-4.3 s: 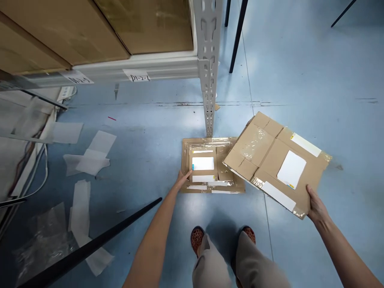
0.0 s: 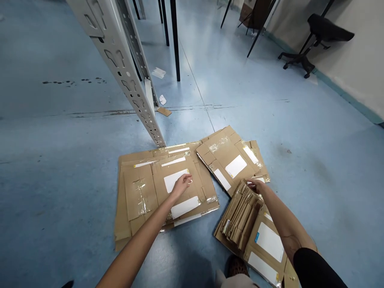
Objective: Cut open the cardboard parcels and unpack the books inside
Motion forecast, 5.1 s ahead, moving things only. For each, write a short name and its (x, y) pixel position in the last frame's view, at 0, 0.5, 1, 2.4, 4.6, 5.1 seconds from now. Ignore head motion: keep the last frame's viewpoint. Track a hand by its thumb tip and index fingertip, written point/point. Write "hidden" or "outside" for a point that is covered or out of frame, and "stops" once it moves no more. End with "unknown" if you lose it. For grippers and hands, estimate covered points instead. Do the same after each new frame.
flattened cardboard box with white labels: (229, 158) (229, 158) (231, 151) (166, 186) hidden hidden
stack of small flattened cardboard boxes: (257, 234) (257, 234) (257, 234) (257, 234) (174, 191) (159, 189)
left hand: (192, 177)/(192, 178) (193, 177)/(193, 179) (190, 172)/(191, 174) (131, 193)/(122, 188) (129, 189)/(128, 188) (114, 199)/(115, 198)
right hand: (243, 176)/(247, 179) (244, 176)/(248, 179) (250, 157)/(253, 158) (185, 181)/(187, 177) unknown

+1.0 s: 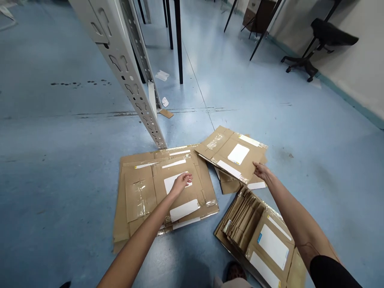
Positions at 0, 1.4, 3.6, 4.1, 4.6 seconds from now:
flattened cardboard box with white labels: (232, 154) (166, 187) hidden hidden hidden
stack of small flattened cardboard boxes: (260, 240) (260, 240) (174, 193) (159, 190) hidden
left hand: (191, 174)/(192, 176) (132, 194)/(123, 188) (130, 190)/(129, 188) (114, 199)/(116, 198) unknown
right hand: (251, 160)/(254, 161) (186, 182)/(188, 178) unknown

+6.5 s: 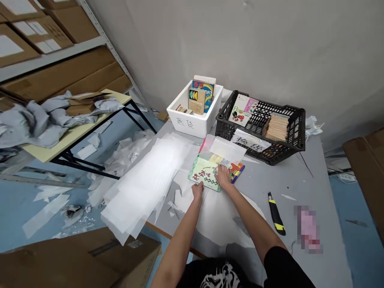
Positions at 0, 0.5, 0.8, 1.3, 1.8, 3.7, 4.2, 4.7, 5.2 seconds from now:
pale green book: (206, 173) (205, 180) (216, 189) (243, 207) (240, 198) stops
purple and yellow cartoon book: (235, 170) (235, 170) (235, 170) (235, 170) (235, 170) hidden (228, 204) (243, 221) (242, 218)
translucent white foam sheet: (215, 159) (215, 159) (215, 159) (216, 164) (198, 168) hidden hidden hidden hidden
small white foam sheet: (227, 150) (227, 150) (227, 150) (227, 150) (227, 150) (227, 148) (230, 158) (229, 160) (165, 165)
left hand: (201, 179)/(200, 180) (200, 179)/(196, 179) (209, 186)/(208, 185) (205, 173)/(201, 168) (184, 171)/(184, 171) unknown
right hand: (216, 174)/(217, 165) (213, 179)/(217, 176) (227, 187)/(227, 186) (247, 206)/(252, 207) (204, 172)/(203, 173) (237, 150)/(239, 151) (246, 141)/(247, 142) (241, 143)/(242, 143) (169, 173)/(171, 172)

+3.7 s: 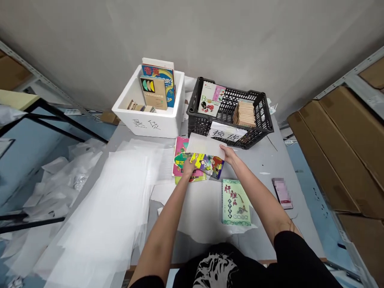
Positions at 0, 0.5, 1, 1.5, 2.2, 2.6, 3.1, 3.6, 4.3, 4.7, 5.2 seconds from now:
purple and yellow cartoon book: hidden (225, 206) (241, 214) stops
pink picture book: (183, 157) (183, 157) (183, 157) (183, 157) (183, 157) (185, 159) (188, 159) (220, 167) (233, 180) stops
yellow-green picture book: (193, 177) (193, 177) (193, 177) (193, 177) (193, 177) (186, 180) (189, 179) (221, 193) (234, 199) stops
small white foam sheet: (206, 146) (214, 156) (216, 161) (134, 191) (118, 217) hidden hidden hidden hidden hidden hidden
long white foam sheet: hidden hidden hidden (212, 159) (212, 159) (212, 159) (212, 159) (184, 163) (183, 173) (92, 226) (101, 221)
right hand: (218, 146)/(220, 145) (226, 135)/(227, 135) (226, 140)/(227, 140) (145, 204)/(148, 200) (142, 217)/(146, 214) (198, 171)/(204, 166) (197, 166)/(199, 166) (233, 179)/(232, 176) (193, 174)/(189, 183) (135, 162)/(139, 158) (126, 175)/(129, 175)

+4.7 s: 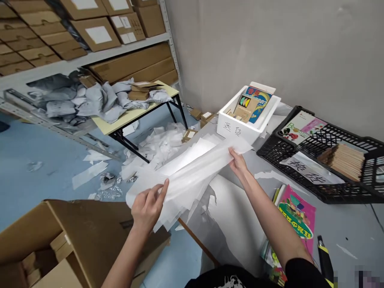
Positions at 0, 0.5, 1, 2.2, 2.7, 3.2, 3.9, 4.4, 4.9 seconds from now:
pink picture book: (296, 218) (296, 218) (296, 218) (277, 200) (249, 199) (242, 203) (244, 202) (252, 201) (253, 202)
yellow-green picture book: (284, 238) (284, 238) (284, 238) (267, 215) (245, 182) (262, 179) (273, 180) stops
long white foam sheet: (192, 173) (182, 173) (185, 176) hidden hidden hidden hidden hidden hidden
left hand: (155, 192)/(170, 181) (162, 216)/(173, 199) (181, 214)/(182, 205) (266, 195)/(264, 194) (258, 186)/(260, 184) (241, 176)/(244, 172) (239, 184)/(235, 184) (241, 182)/(240, 181) (242, 181)/(241, 180)
right hand: (229, 150)/(229, 148) (207, 154)/(207, 155) (227, 169)/(229, 167) unknown

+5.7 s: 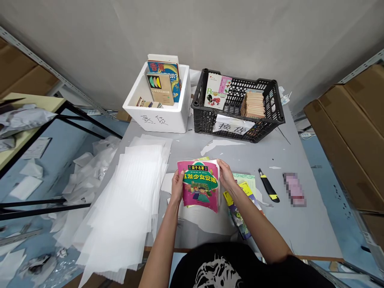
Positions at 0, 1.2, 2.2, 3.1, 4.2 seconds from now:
pink picture book: (200, 185) (197, 185) (195, 174) (200, 182) (217, 187)
left hand: (184, 171)/(186, 169) (184, 169)/(183, 171) (180, 160)/(179, 162) (186, 165)/(185, 167) (239, 198)/(242, 184)
right hand: (217, 159)/(216, 163) (215, 159)/(206, 165) (217, 190)/(214, 191) (216, 175)/(215, 173) (218, 147)/(211, 146)

